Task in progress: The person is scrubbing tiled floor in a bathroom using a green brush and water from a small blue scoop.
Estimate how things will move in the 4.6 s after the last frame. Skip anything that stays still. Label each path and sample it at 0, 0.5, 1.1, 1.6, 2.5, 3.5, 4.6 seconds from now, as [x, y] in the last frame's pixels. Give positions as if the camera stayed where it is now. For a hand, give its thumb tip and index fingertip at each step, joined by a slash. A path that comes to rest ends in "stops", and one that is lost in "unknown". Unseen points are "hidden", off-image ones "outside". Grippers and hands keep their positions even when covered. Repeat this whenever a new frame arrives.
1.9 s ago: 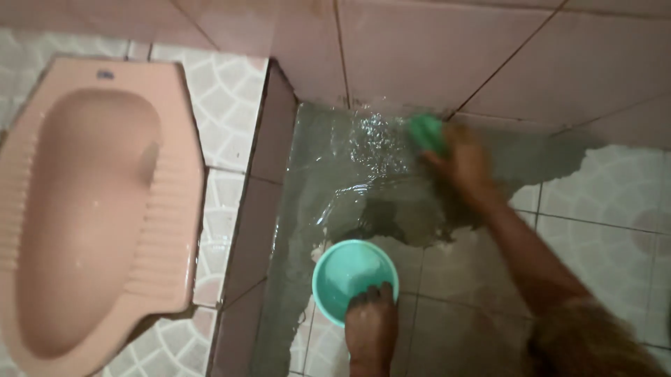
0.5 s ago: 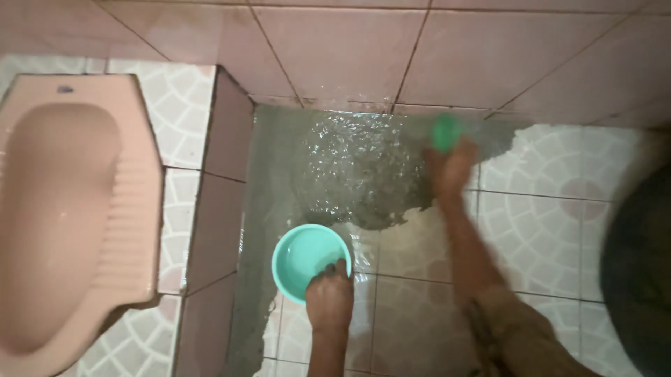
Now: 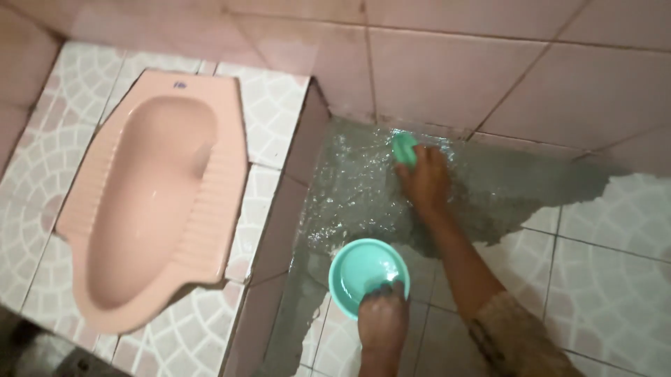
green scrub brush: [405, 150] [376, 162] [327, 162] [324, 188] [304, 326] [310, 319] [318, 283]
small turquoise water scoop: [369, 279] [379, 314] [395, 349] [390, 347] outside outside outside
left hand: [405, 296]/[397, 293] [413, 336]/[408, 334] [421, 374]/[414, 376] [420, 375]/[412, 373] outside outside outside
right hand: [401, 166]/[416, 150] [374, 183]/[382, 160] [334, 180]/[339, 156] [334, 203]/[336, 185] [318, 335]/[313, 310] [329, 334]/[320, 309] [332, 278]/[333, 257]

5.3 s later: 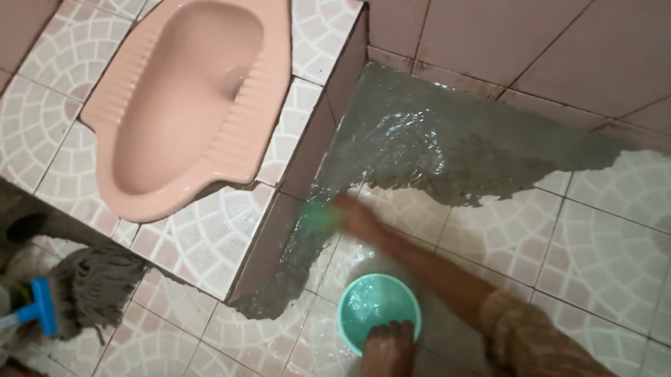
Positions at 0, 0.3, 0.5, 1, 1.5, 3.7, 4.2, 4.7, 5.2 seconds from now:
green scrub brush: [321, 218] [345, 154] [305, 256] [383, 182] [443, 125] [354, 159] [471, 136] [294, 277] [390, 258]
small turquoise water scoop: [379, 314] [382, 313] [370, 319] [363, 348] [371, 348] [376, 326] [362, 373] outside outside
left hand: [405, 339]/[403, 336] [407, 340]/[406, 336] [403, 341]/[399, 339] outside/[390, 371] [404, 369]/[400, 367] [407, 342]/[403, 345] outside outside outside
right hand: [337, 211]/[338, 191] [356, 161]/[358, 151] [322, 244]/[319, 230] [402, 187]/[415, 175] [415, 153]/[430, 142] [350, 198]/[354, 193] [450, 153]/[459, 143] [320, 274]/[319, 261] [400, 270]/[410, 259]

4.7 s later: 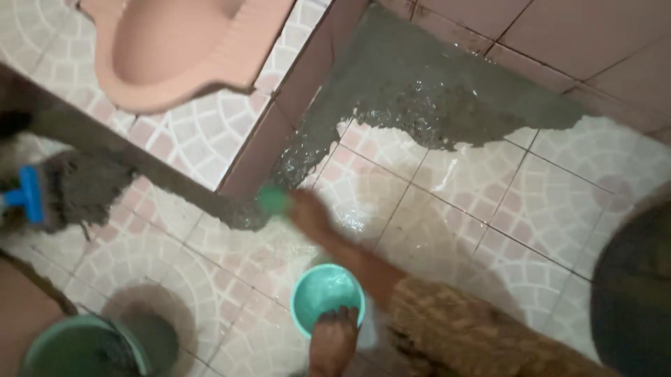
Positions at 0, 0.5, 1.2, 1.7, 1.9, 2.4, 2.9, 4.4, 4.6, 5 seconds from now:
green scrub brush: [276, 201] [367, 188] [333, 224] [361, 184] [274, 212] [266, 230] [276, 214] [265, 245] [295, 210] [298, 248]
small turquoise water scoop: [328, 301] [334, 298] [299, 317] [295, 315] [295, 311] [295, 314] [293, 313] stops
left hand: [357, 325]/[353, 320] [362, 321]/[359, 317] [327, 347]/[320, 342] [325, 340]/[318, 335] [321, 334]/[317, 332] [326, 337]/[320, 331] [319, 334]/[317, 332] stops
right hand: [300, 201]/[301, 189] [374, 199]/[384, 190] [338, 236]/[344, 222] [358, 197]/[370, 188] [286, 215]/[294, 205] [278, 230]/[283, 216] [288, 225]/[295, 212] [280, 242]/[277, 227] [305, 214]/[309, 204] [311, 256]/[311, 239]

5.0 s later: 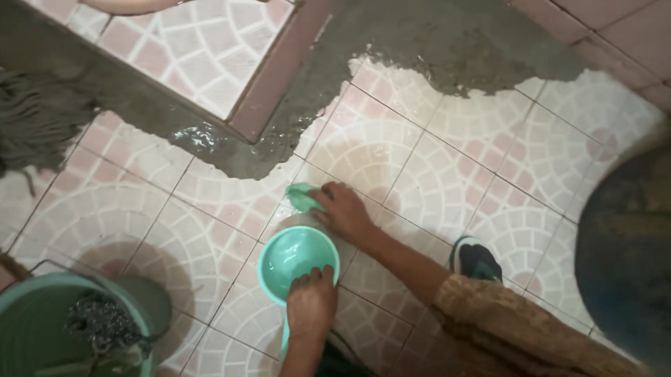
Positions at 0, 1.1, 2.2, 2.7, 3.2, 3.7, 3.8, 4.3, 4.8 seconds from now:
green scrub brush: [304, 198] [496, 168] [533, 145] [340, 139] [413, 119] [323, 147] [363, 114] [232, 222] [237, 219]
small turquoise water scoop: [299, 266] [298, 266] [325, 241] [324, 237] [295, 280] [296, 286] [295, 284] [291, 281] [290, 273]
left hand: [335, 283]/[328, 280] [338, 275]/[328, 280] [355, 259]/[353, 258] [357, 257]/[353, 254] [329, 299]/[324, 295] [321, 318]/[312, 309] [321, 315]/[314, 310] [328, 299]/[317, 297] [315, 305]/[319, 301]
right hand: [318, 207]/[318, 189] [476, 168]/[486, 166] [527, 147]/[535, 149] [355, 149]/[361, 134] [410, 128]/[421, 122] [332, 158]/[337, 145] [359, 126]/[368, 116] [244, 224]/[231, 210] [248, 220]/[239, 204]

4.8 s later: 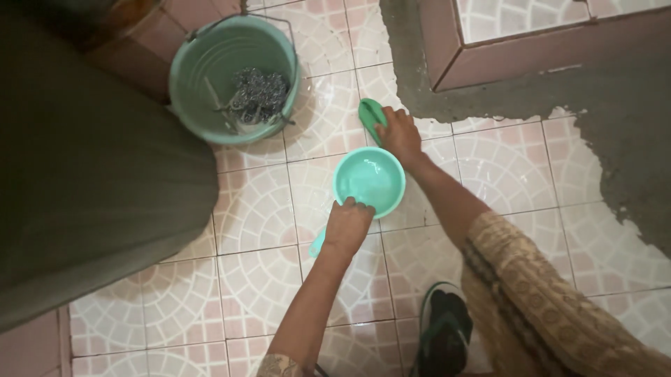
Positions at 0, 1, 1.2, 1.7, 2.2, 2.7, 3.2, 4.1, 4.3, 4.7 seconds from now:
green scrub brush: [372, 119] [376, 171] [388, 166] [343, 311] [332, 189] [342, 141] [377, 143] [417, 201] [421, 164] [427, 201]
small turquoise water scoop: [369, 182] [282, 292] [284, 246] [273, 239] [276, 267] [277, 268] [266, 278] [268, 278] [270, 277] [265, 284]
left hand: [362, 218]/[365, 220] [287, 309]/[291, 295] [290, 257]/[294, 244] [284, 277]/[288, 267] [293, 298]/[295, 284] [296, 300]/[296, 285] [290, 308]/[285, 297] [292, 307]/[287, 298] [293, 304]/[286, 299] [289, 310]/[282, 307]
right hand: [378, 127]/[384, 112] [384, 181]/[383, 161] [395, 177]/[396, 156] [344, 309]/[335, 307] [344, 204]/[340, 187] [350, 167]/[357, 148] [375, 175]/[379, 159] [418, 221]/[428, 212] [413, 191]/[427, 176] [429, 223]/[438, 207]

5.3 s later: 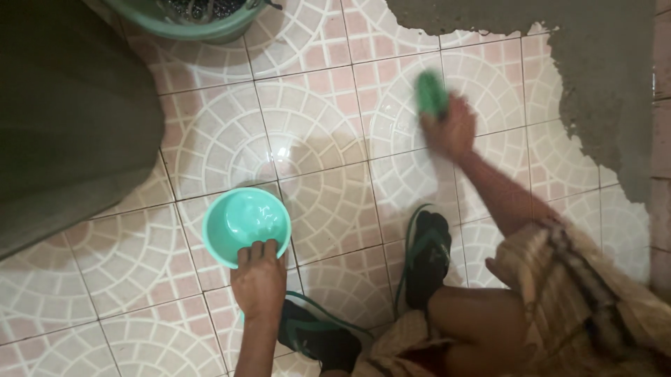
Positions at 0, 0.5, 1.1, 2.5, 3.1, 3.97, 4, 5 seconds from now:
green scrub brush: [432, 95] [310, 158] [254, 140] [247, 190] [243, 191] [166, 204] [157, 209] [182, 226]
small turquoise water scoop: [246, 228] [221, 248] [180, 321] [180, 343] [181, 341] [181, 341] [182, 341] outside
left hand: [282, 254]/[273, 249] [262, 270]/[254, 264] [225, 322]/[218, 319] [228, 335]/[217, 333] [227, 333]/[218, 331] [226, 332]/[217, 332] [226, 332]/[217, 332] [204, 366]/[198, 371]
right hand: [419, 119]/[432, 105] [331, 165]/[316, 151] [265, 160]/[258, 138] [261, 204]/[237, 180] [256, 206]/[232, 184] [198, 218]/[170, 196] [189, 223]/[161, 201] [206, 235]/[185, 224]

